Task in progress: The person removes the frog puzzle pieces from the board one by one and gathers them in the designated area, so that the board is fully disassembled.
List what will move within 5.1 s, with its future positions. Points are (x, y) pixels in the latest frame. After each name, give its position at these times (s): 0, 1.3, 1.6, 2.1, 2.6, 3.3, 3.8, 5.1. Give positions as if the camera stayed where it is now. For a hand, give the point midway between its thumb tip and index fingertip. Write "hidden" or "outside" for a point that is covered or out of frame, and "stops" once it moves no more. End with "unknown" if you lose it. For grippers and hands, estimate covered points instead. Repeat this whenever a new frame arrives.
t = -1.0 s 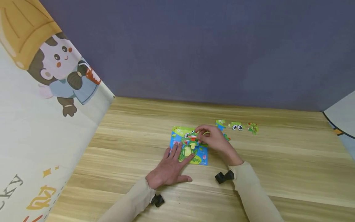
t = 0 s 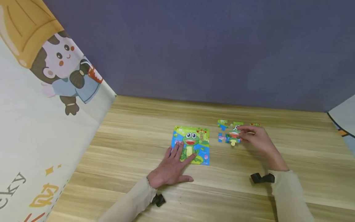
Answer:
frog mouth puzzle piece: (234, 137) (241, 138) (241, 139) (240, 136) stops
right hand: (241, 132) (248, 135) (247, 135) (245, 131) (225, 130) (203, 140) (202, 145) (206, 141)

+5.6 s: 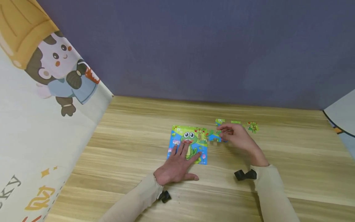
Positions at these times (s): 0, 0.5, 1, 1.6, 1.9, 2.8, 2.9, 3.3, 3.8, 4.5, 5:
blue and green edge puzzle piece: (215, 136) (234, 136) (246, 136) (257, 140) stops
right hand: (221, 133) (241, 132) (254, 133) (264, 137) (265, 137) (265, 136) (266, 135) (257, 131) (223, 128) (183, 150) (180, 154)

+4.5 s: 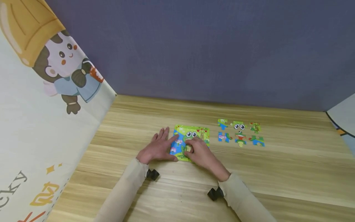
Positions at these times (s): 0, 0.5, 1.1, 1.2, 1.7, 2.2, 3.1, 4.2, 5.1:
lotus and lily pad corner puzzle piece with tab: (177, 153) (177, 151) (177, 151) (177, 151) (178, 151) (181, 146) (212, 147) (224, 154) (217, 161)
right hand: (185, 149) (182, 153) (183, 152) (183, 152) (184, 151) (188, 146) (220, 146) (231, 152) (232, 150)

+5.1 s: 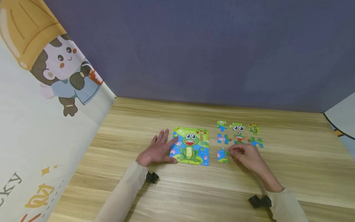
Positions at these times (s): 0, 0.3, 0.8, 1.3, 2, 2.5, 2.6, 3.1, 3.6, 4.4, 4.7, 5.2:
frog belly and legs puzzle piece: (189, 155) (189, 155) (189, 155) (189, 155) (182, 160) (182, 161) (181, 161) (192, 161) (217, 166) (227, 182) stops
right hand: (232, 151) (225, 146) (201, 144) (183, 163) (182, 164) (185, 161) (184, 161) (197, 161) (224, 164) (236, 180) (234, 181) (232, 183)

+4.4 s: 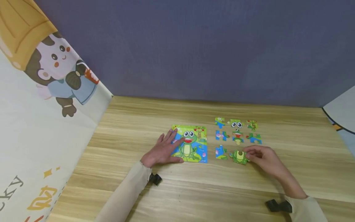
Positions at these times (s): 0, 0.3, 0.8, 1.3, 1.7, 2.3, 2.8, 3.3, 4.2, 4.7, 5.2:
frog belly and legs puzzle piece: (240, 157) (239, 157) (239, 156) (238, 156) (238, 156) (234, 162) stops
blue lotus corner puzzle piece with socket: (201, 155) (201, 155) (201, 155) (201, 155) (201, 155) (201, 155) (201, 155) (197, 159) (197, 155) (214, 151) (243, 151)
right hand: (247, 154) (245, 156) (244, 158) (244, 159) (244, 158) (226, 149) (199, 149) (196, 153) (200, 151) (218, 146) (248, 147)

